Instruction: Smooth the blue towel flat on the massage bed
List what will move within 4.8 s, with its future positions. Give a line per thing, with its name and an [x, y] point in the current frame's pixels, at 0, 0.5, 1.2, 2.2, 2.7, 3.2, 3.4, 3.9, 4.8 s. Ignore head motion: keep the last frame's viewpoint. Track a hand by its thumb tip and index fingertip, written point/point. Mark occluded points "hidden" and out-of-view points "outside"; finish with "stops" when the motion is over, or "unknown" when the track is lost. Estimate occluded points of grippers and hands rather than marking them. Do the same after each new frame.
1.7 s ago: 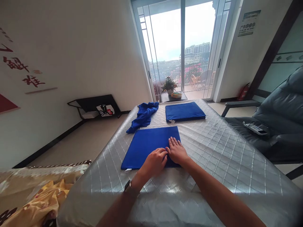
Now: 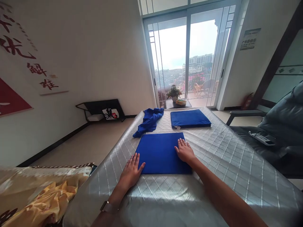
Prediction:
left hand: [144, 164]/[139, 154] [154, 158]/[148, 150] [152, 149]/[147, 144] [147, 150]/[142, 144] [145, 151]/[141, 145] [184, 139]/[182, 135] [185, 133]/[186, 132] [180, 136]/[179, 133] [148, 137]/[147, 133]
right hand: [175, 147]/[178, 140] [176, 147]/[179, 140] [176, 147]/[179, 140] [176, 136]/[179, 132] [177, 137]/[179, 132] [177, 139]/[178, 133] [177, 141]/[178, 133] [177, 139]/[178, 132] [177, 137]/[179, 132]

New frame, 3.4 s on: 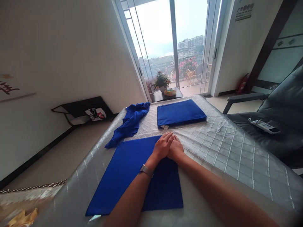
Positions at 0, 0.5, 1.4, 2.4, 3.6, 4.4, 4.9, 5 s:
left hand: [173, 136]/[175, 133] [167, 141]/[167, 134] [127, 145]/[126, 139] [128, 144]/[125, 139] [129, 151]/[126, 144] [131, 150]/[127, 143] unknown
right hand: [164, 146]/[165, 135] [164, 143]/[165, 134] [164, 142]/[166, 133] [158, 146]/[163, 136] [159, 146]/[163, 136] [161, 145]/[163, 136] [158, 159]/[164, 146] [158, 159]/[164, 146]

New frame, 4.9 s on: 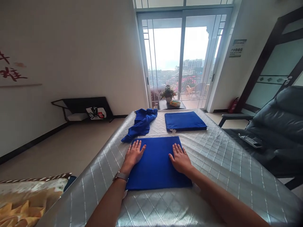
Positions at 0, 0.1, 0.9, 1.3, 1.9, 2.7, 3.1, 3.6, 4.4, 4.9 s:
right hand: [170, 154]/[173, 146] [170, 154]/[173, 146] [171, 156]/[172, 147] [171, 154]/[173, 146] [170, 154]/[173, 146] [169, 163]/[174, 153] [171, 163]/[173, 153] [171, 163]/[173, 153] [172, 178]/[175, 165] [175, 184]/[174, 167]

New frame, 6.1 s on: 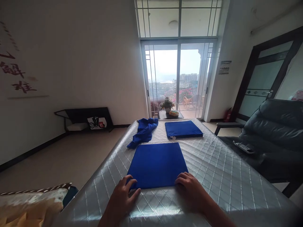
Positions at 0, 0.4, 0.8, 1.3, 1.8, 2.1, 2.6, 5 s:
blue square towel with white tag: [157, 163] [157, 163] [157, 164] [157, 164] [157, 164] [157, 164] [157, 162] [207, 187]
left hand: [139, 188]/[137, 181] [139, 187]/[137, 184] [140, 189]/[137, 184] [140, 187]/[138, 185] [140, 186]/[137, 185] [137, 186]/[137, 184] [131, 188]/[136, 183] [137, 163]/[132, 157]
right hand: [179, 184]/[174, 186] [178, 183]/[174, 186] [178, 181]/[175, 184] [180, 178]/[177, 182] [182, 181]/[175, 179] [182, 179]/[174, 177] [185, 175]/[179, 173] [293, 161]/[265, 143]

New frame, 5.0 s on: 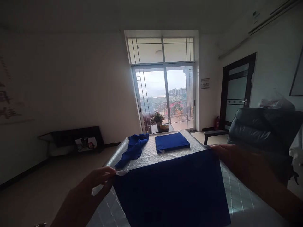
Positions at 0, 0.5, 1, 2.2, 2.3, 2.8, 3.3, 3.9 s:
blue square towel with white tag: [174, 192] [179, 176] [181, 169] [170, 138] [170, 138] [169, 138] stops

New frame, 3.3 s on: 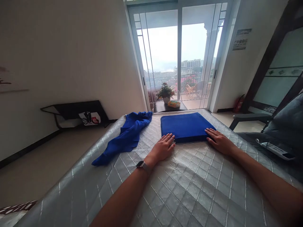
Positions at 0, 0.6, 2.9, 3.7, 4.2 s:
crumpled blue towel: [122, 143] [118, 144] [98, 150] hidden hidden
left hand: [174, 144]/[176, 136] [136, 136]/[132, 137] [125, 115]/[133, 106] [133, 140]/[132, 145] [142, 138]/[131, 153]
right hand: [207, 139]/[203, 130] [208, 138]/[203, 131] [209, 138]/[204, 130] [196, 134]/[194, 134] [135, 147]/[147, 150]

